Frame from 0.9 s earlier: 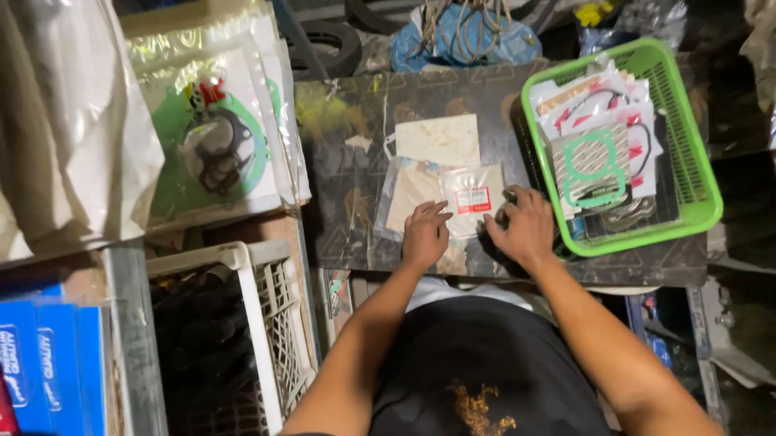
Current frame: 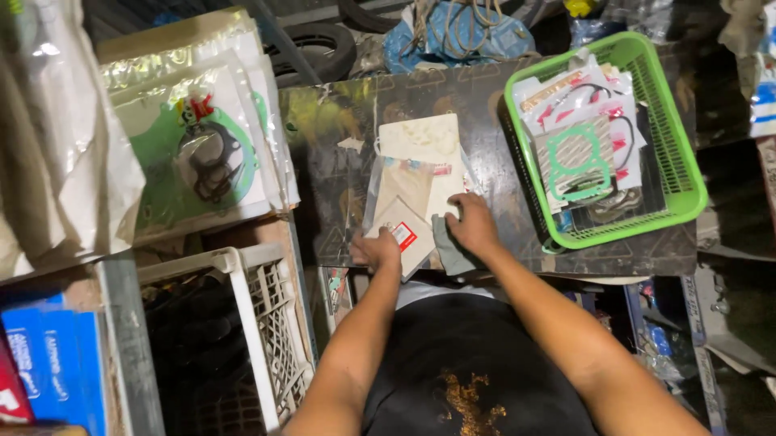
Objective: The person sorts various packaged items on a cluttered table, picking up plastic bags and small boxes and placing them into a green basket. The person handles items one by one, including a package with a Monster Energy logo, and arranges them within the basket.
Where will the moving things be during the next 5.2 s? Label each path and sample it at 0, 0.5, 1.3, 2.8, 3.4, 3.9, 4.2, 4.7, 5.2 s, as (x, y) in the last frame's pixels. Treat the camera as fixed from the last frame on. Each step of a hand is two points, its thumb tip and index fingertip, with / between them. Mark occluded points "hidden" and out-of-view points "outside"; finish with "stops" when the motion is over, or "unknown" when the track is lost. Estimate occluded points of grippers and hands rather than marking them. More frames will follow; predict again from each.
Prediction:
beige packet with red label: (401, 237) (418, 220) (587, 179) stops
grey-green wiping cloth: (452, 248) (452, 248) (445, 253) (440, 154) (462, 174) (425, 219) (495, 178) (495, 178) (485, 182)
clear gasket packet with beige backing: (404, 191) (404, 191) (410, 192) (410, 202) (418, 207) (424, 190) (428, 198) (445, 200) (437, 209)
left hand: (382, 227)/(361, 231) (393, 213)/(390, 203) (397, 215)/(386, 215) (417, 251)/(428, 222) (421, 237)/(400, 199) (421, 247)/(399, 193) (427, 237)/(402, 192) (459, 196)/(443, 194) (404, 231)/(403, 205)
right hand: (449, 217)/(450, 201) (443, 216)/(442, 213) (464, 246)/(462, 242) (435, 192)/(439, 164) (435, 219)/(442, 186) (441, 253)/(437, 241) (473, 208)/(475, 203) (456, 211)/(449, 216) (491, 196)/(489, 185)

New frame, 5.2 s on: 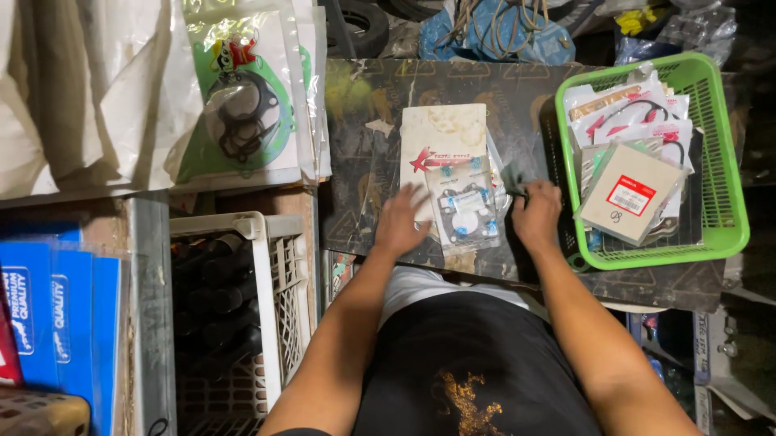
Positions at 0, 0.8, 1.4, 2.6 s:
grey-green wiping cloth: (517, 184) (445, 217) (467, 218) (459, 189)
left hand: (427, 222)/(430, 196) (429, 241)/(430, 230) (427, 236)/(436, 211) (436, 241)/(433, 205)
right hand: (520, 199)/(520, 188) (445, 255)/(443, 219) (471, 246)/(476, 221) (438, 225)/(455, 188)

